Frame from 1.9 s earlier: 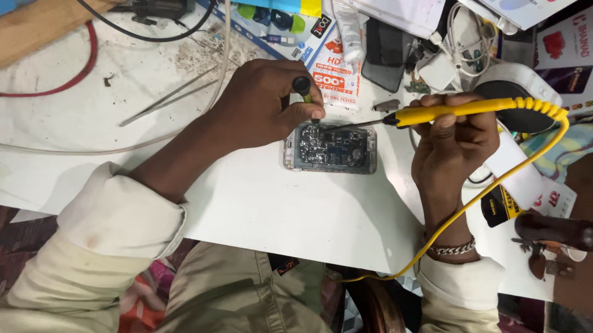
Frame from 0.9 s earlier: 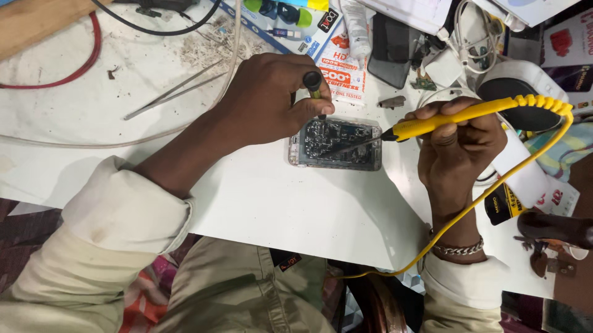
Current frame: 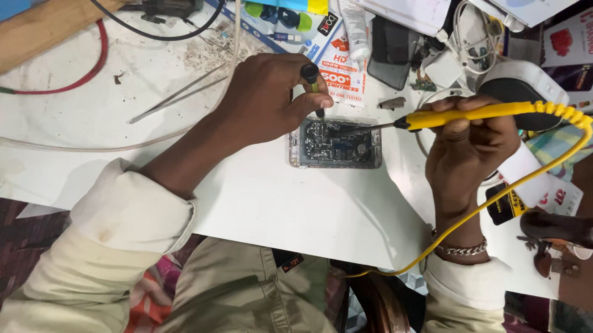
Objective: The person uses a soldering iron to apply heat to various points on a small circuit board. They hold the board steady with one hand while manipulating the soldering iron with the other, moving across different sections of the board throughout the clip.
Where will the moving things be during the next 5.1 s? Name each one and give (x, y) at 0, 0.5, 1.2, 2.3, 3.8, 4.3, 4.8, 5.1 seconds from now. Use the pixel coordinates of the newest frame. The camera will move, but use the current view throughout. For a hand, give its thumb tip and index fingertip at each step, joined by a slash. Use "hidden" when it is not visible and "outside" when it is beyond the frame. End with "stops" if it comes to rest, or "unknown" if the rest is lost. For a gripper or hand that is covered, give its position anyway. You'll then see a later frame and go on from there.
yellow soldering iron: (454, 117) (454, 123) (434, 128) (441, 133) (448, 132) (470, 131) (470, 128) (446, 126)
right hand: (459, 116)/(459, 110) (461, 130)/(465, 114) (430, 131)/(435, 123) (447, 136)/(446, 126) (453, 134)/(450, 122) (481, 130)/(479, 118) (483, 128)/(483, 114) (457, 126)/(458, 117)

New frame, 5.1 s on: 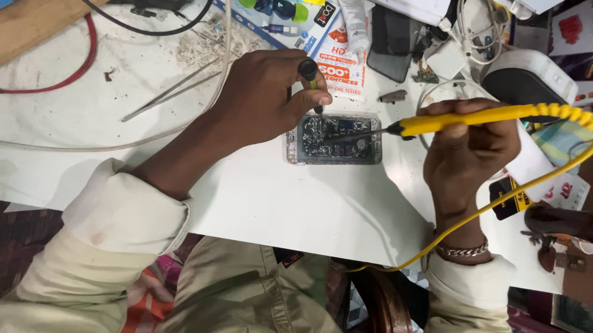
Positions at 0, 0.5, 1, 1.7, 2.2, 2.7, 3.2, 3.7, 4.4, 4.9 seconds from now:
yellow soldering iron: (450, 121) (451, 120) (452, 120) (450, 118) (487, 119) (485, 123) (472, 130) (451, 126) (451, 129) (447, 131)
black and green screwdriver: (312, 84) (312, 86) (314, 90) (317, 95) (317, 97) (318, 100) (317, 103) (322, 111) stops
left hand: (333, 99)/(315, 92) (331, 98)/(314, 94) (332, 104)/(317, 98) (337, 110)/(320, 103) (335, 111)/(321, 106) (341, 118)/(324, 109) (336, 119)/(325, 112) (339, 131)/(329, 123) stops
right hand: (462, 121)/(463, 112) (457, 121)/(461, 112) (455, 120)/(460, 111) (451, 121)/(449, 106) (486, 112)/(477, 110) (482, 114)/(473, 117) (471, 122)/(461, 123) (445, 128)/(436, 121) (443, 127)/(438, 122) (439, 130)/(433, 125)

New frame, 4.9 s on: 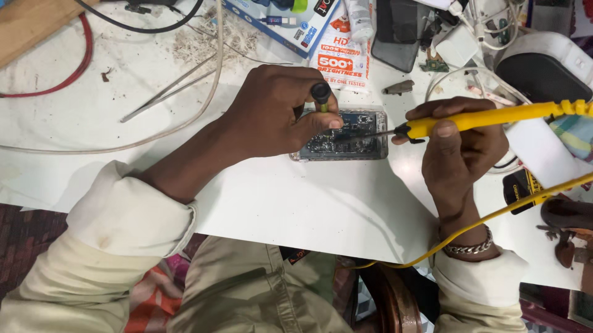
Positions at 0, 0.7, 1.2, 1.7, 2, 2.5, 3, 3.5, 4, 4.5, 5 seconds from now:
yellow soldering iron: (457, 121) (459, 128) (475, 110) (472, 106) (472, 107) (471, 111) (456, 117) (455, 118) stops
black and green screwdriver: (322, 105) (318, 101) (318, 103) (319, 104) (318, 104) (317, 104) (316, 94) stops
opened phone with circuit board: (339, 135) (339, 135) (341, 138) (341, 141) (341, 141) (337, 153) stops
left hand: (342, 128)/(328, 115) (337, 119)/(324, 110) (340, 121)/(325, 113) (339, 124)/(326, 113) (339, 123)/(326, 113) (333, 125)/(324, 115) (333, 110)/(325, 108) (331, 102)/(316, 100) stops
right hand: (448, 121)/(442, 115) (451, 126)/(439, 124) (473, 106)/(464, 101) (468, 99)/(460, 97) (466, 100)/(459, 98) (465, 103)/(461, 103) (444, 113)/(439, 109) (443, 114)/(439, 110) (442, 115)/(438, 109) (441, 113)/(438, 108) (435, 113)/(432, 107)

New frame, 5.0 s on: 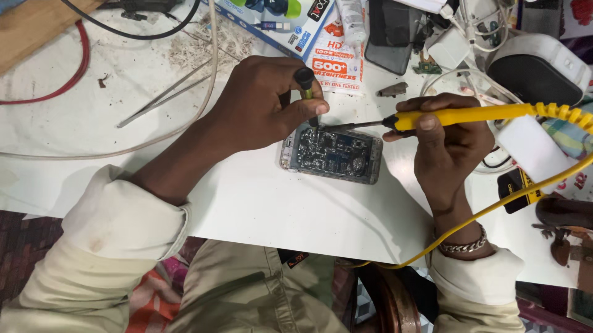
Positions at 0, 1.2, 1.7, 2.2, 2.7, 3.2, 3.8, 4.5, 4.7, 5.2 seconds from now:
yellow soldering iron: (443, 117) (445, 117) (455, 116) (454, 116) (451, 117) (461, 126) stops
left hand: (324, 107)/(314, 104) (326, 114)/(314, 107) (329, 117)/(315, 109) stops
right hand: (428, 114)/(425, 108) (432, 112)/(428, 109) (448, 108)/(442, 106) (445, 108)/(437, 107) (443, 109)/(433, 109) (460, 112)/(447, 124) (457, 108)/(451, 110) (452, 109)/(446, 107) (452, 108)/(444, 107) (450, 107)/(441, 112)

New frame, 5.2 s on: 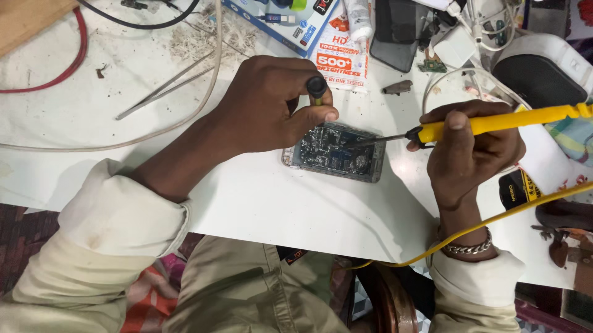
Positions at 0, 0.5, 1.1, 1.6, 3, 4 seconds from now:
yellow soldering iron: (469, 127) (472, 130) (456, 133) (454, 134) (498, 131) (490, 125)
right hand: (461, 108)/(451, 112) (466, 111)/(457, 114) (449, 117)/(442, 120) (445, 120)/(441, 123) (514, 109)/(494, 117) (500, 101)/(483, 109)

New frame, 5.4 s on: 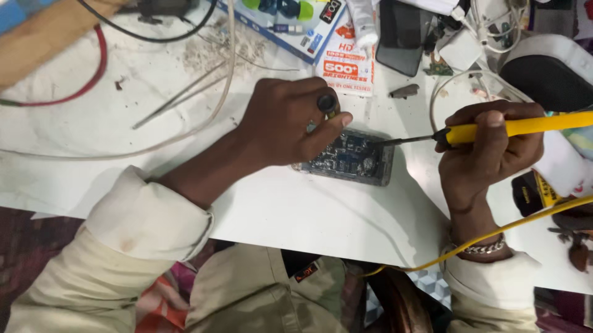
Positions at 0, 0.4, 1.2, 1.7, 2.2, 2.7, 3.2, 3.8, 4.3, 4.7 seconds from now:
black and green screwdriver: (330, 112) (315, 87) (325, 97) stops
left hand: (346, 117)/(317, 127) (327, 76)/(299, 105) (341, 104)/(304, 117) (343, 107)/(315, 116) stops
right hand: (501, 109)/(488, 116) (499, 109)/(485, 119) (488, 114)/(479, 125) (490, 116)/(481, 125) (489, 114)/(477, 126) (487, 119)/(476, 125) (487, 118)/(472, 129) (483, 120)/(473, 128) (483, 119)/(469, 128) (477, 118)/(464, 127)

